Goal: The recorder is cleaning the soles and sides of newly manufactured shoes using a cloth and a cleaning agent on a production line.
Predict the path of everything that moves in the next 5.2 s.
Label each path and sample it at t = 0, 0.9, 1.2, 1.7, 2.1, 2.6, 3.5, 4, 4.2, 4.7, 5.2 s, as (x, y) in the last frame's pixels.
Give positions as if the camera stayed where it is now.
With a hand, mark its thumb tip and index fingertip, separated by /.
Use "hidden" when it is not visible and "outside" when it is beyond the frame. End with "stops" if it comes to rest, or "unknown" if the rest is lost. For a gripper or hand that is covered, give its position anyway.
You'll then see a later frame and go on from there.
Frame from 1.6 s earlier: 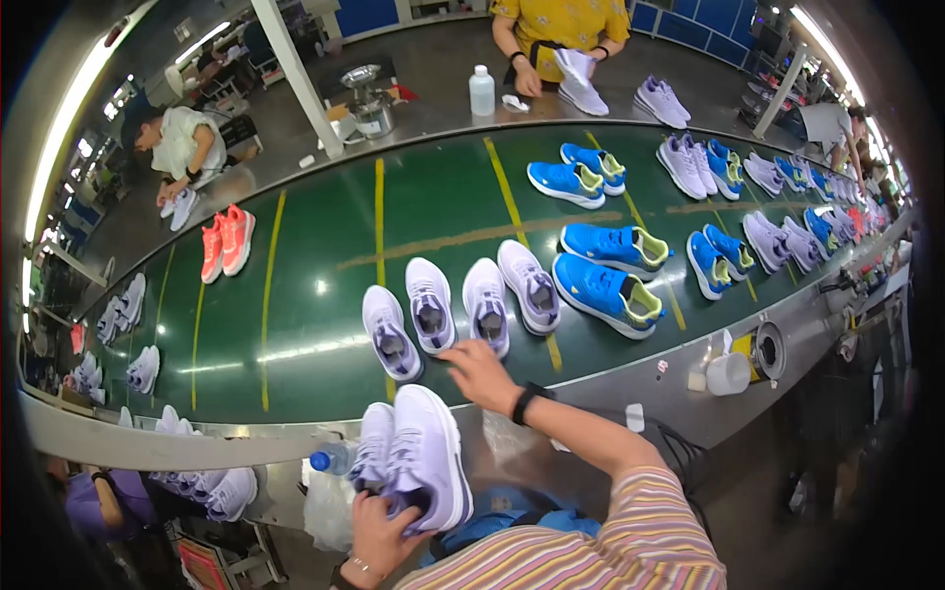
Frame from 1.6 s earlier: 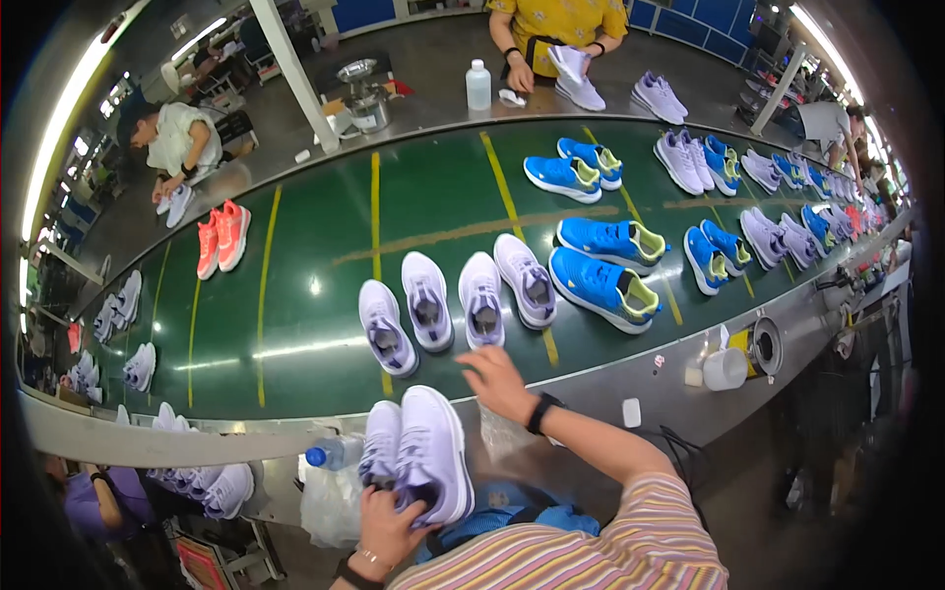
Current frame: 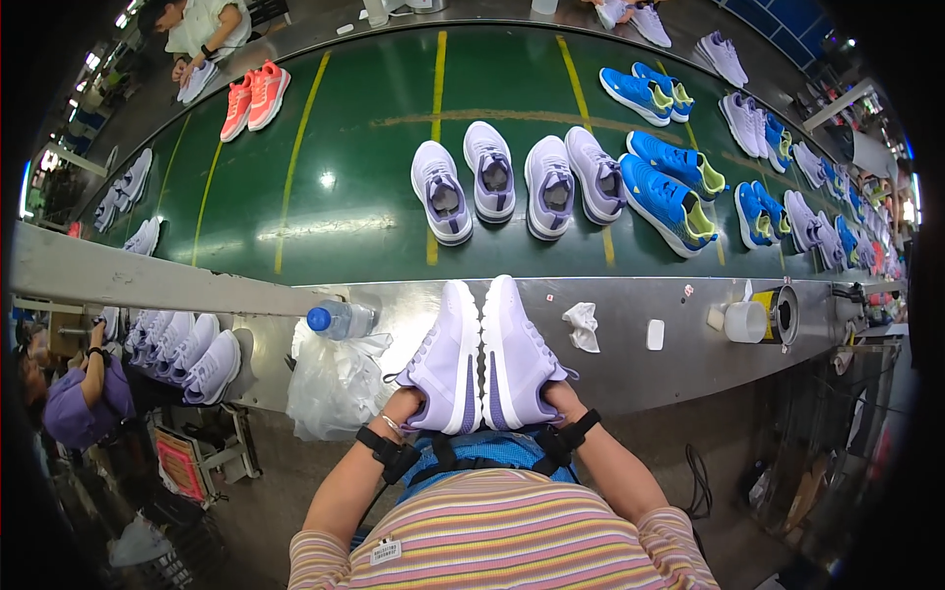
lavender sneaker (left foot): (446, 361) (429, 356) (423, 346) (424, 348) (415, 357) (392, 350) (371, 292) (335, 193) (334, 196) (338, 207) (338, 207)
lavender sneaker (right foot): (515, 357) (510, 355) (501, 348) (481, 344) (481, 354) (474, 350) (437, 291) (393, 178) (386, 175) (384, 191) (384, 191)
small white cloth: (582, 326) (582, 326) (582, 326) (582, 326) (582, 326) (582, 326) (582, 326) (582, 326) (582, 326) (582, 326) (553, 324)
left hand: (428, 393)/(436, 384) (410, 383)/(413, 361) (397, 384)/(383, 332) (410, 357)/(403, 333) (384, 347)/(401, 358) (359, 337)/(379, 346) (345, 288)/(379, 284) (324, 212)/(348, 196) (314, 206)/(341, 193) (346, 318)/(367, 300) (212, 274)/(207, 244)
right hand: (528, 372)/(519, 359) (523, 378)/(523, 347) (526, 390)/(532, 337) (501, 363)/(513, 328) (511, 353)/(503, 348) (509, 332)/(488, 346) (476, 283)/(439, 286) (427, 182)/(395, 184) (422, 179)/(398, 183) (425, 213)/(438, 208) (379, 264)/(381, 267)

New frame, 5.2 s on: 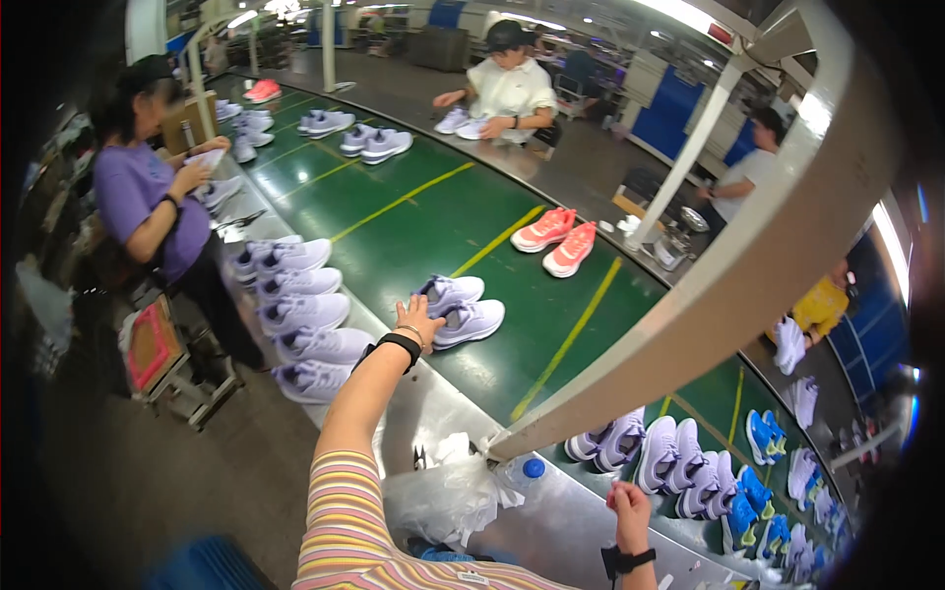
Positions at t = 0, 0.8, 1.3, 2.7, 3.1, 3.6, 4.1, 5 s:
lavender sneaker (left foot): (452, 294) (341, 404) (546, 509) (515, 497) (515, 497) (515, 497) (515, 497) (489, 482)
lavender sneaker (right foot): (468, 323) (389, 450) (581, 531) (574, 525) (562, 524) (562, 517) (558, 513) (570, 514)
small white cloth: (617, 557) (606, 547) (576, 565) (567, 501) (561, 484) (562, 486) (549, 512) outside
left hand: (427, 351)/(440, 322) (303, 484)/(297, 443) (542, 570)/(539, 553) (553, 540)/(574, 505) (548, 538)/(567, 504) (554, 538)/(560, 502) (555, 541)/(559, 502) (495, 495)/(493, 448)
right hand: (619, 489)/(612, 488) (618, 559)/(625, 551) (605, 565)/(607, 558) (588, 508)/(590, 508) (587, 491)/(584, 491) (585, 501)/(583, 499) (571, 517)/(570, 512) outside

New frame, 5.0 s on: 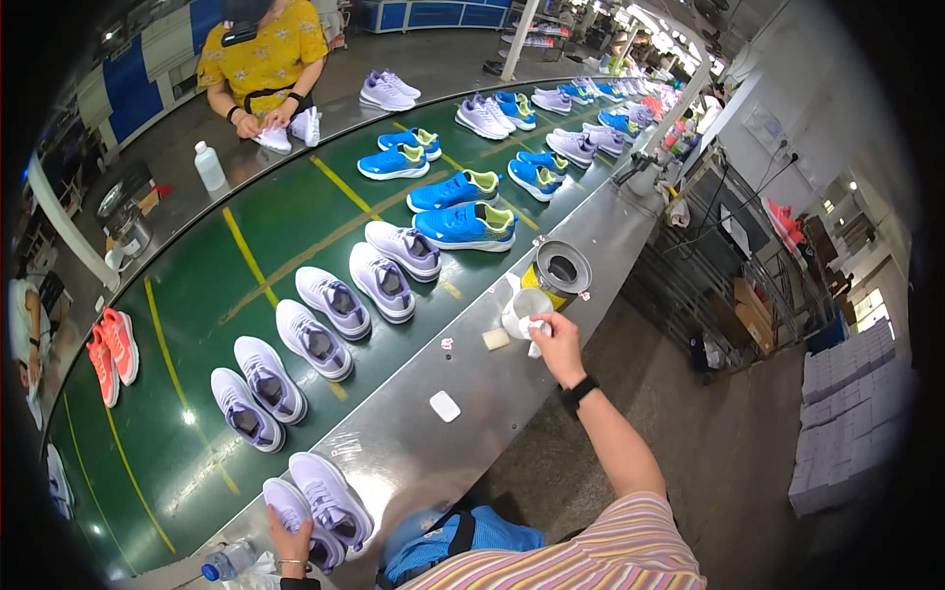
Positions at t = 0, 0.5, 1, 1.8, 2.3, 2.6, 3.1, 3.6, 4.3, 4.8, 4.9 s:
lavender sneaker (left foot): (298, 521) (286, 529) (284, 537) (297, 546) (297, 554) (296, 556) (292, 558) (290, 559) stops
small white cloth: (534, 333) (516, 315) (453, 388) (315, 531) (290, 511) stops
left hand: (309, 523)/(268, 505) (295, 533)/(257, 510) (295, 544)/(252, 522) (327, 566)/(283, 533) (319, 566)/(293, 534) (316, 567)/(294, 535) (311, 567)/(290, 536) (309, 571)/(286, 538) (304, 568)/(285, 537) stops
right hand: (529, 330)/(531, 319) (521, 311)/(515, 311) (530, 296)/(526, 287) (312, 526)/(306, 518) (291, 517)/(288, 514) (292, 516)/(291, 515) (292, 520)/(293, 517) (285, 522)/(286, 518) stops

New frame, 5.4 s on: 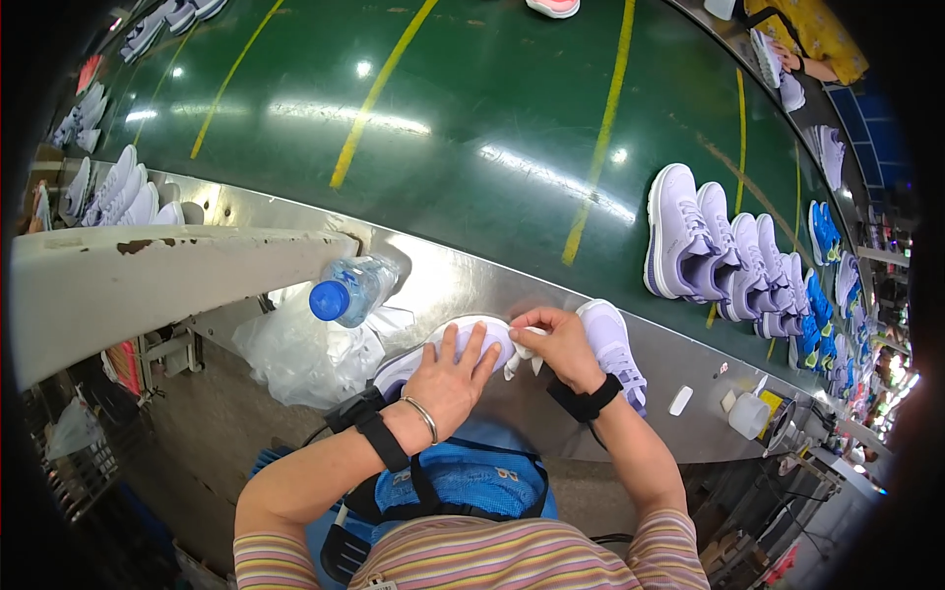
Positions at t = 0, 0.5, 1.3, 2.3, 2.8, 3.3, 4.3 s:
lavender sneaker (left foot): (449, 355) (444, 352) (433, 350) (421, 345) (413, 341) (397, 340) (399, 341)
small white cloth: (523, 351) (516, 348) (514, 340) (496, 327) (486, 345) (479, 330) (467, 342)
left hand: (462, 385)/(494, 344) (457, 382)/(488, 340) (447, 379)/(479, 336) (432, 378)/(467, 332) (431, 370)/(460, 327) (436, 352)/(441, 310) (439, 357)/(446, 315)
right hand: (514, 332)/(515, 328) (508, 328)/(508, 325) (501, 333)/(499, 326) (490, 322)/(487, 318) (490, 329)/(490, 323) (464, 310)/(466, 310) (474, 321)/(471, 315)

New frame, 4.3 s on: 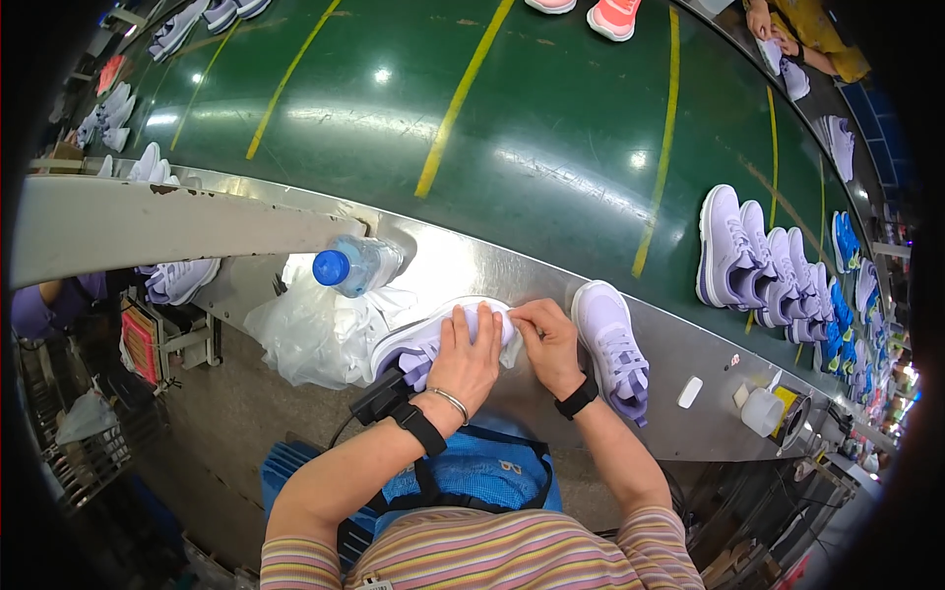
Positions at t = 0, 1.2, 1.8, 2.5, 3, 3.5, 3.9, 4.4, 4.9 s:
lavender sneaker (left foot): (446, 339) (437, 332) (437, 331) (435, 331) (432, 332) (429, 329) (433, 331) (435, 324) (418, 337)
small white cloth: (512, 341) (501, 316) (508, 334) (511, 335) (509, 331) (511, 321) (507, 345) (471, 357) (455, 283)
left hand: (485, 355)/(493, 315) (470, 349)/(483, 309) (468, 350)/(482, 312) (469, 347)/(483, 310) (467, 349)/(479, 309) (466, 346)/(479, 307) (461, 349)/(475, 310) (454, 332)/(458, 284) (427, 312)/(408, 268)
right hand: (519, 321)/(517, 315) (506, 308)/(502, 304) (502, 303)/(498, 302) (504, 316)/(507, 315) (504, 314)/(505, 311) (497, 308)/(498, 307) (503, 333)/(503, 329) (480, 346)/(480, 340) (451, 283)/(449, 275)

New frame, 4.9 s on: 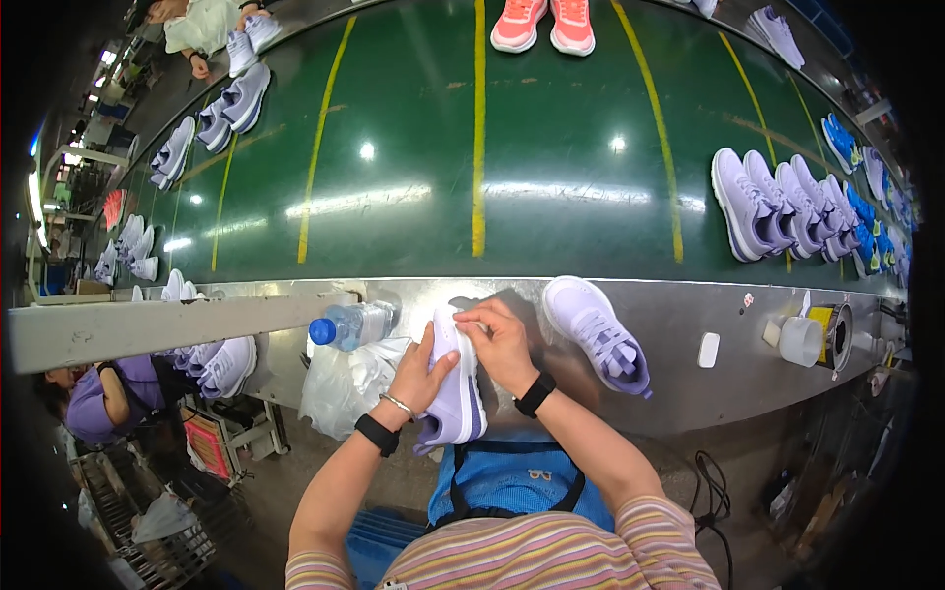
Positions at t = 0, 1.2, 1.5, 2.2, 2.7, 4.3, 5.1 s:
lavender sneaker (left foot): (452, 381) (453, 383) (463, 381) (462, 381) (462, 384) (471, 337) (471, 337)
lavender sneaker (right foot): (596, 333) (596, 333) (596, 333) (596, 333) (596, 333) (591, 326) (583, 312)
small white cloth: (468, 323) (519, 392) (551, 384) (500, 362) (517, 374) (645, 331) (608, 297)
left hand: (454, 356)/(427, 321) (459, 392)/(433, 336) (476, 402)/(490, 376) (477, 405)/(491, 384) (478, 405)/(491, 386) (550, 360)/(514, 303) (556, 365)/(531, 303)
right hand: (464, 325)/(460, 317) (528, 371)/(523, 365) (550, 381)/(550, 365) (493, 370)/(494, 364) (510, 377)/(513, 371) (587, 375)/(603, 328) (614, 322)/(615, 307)

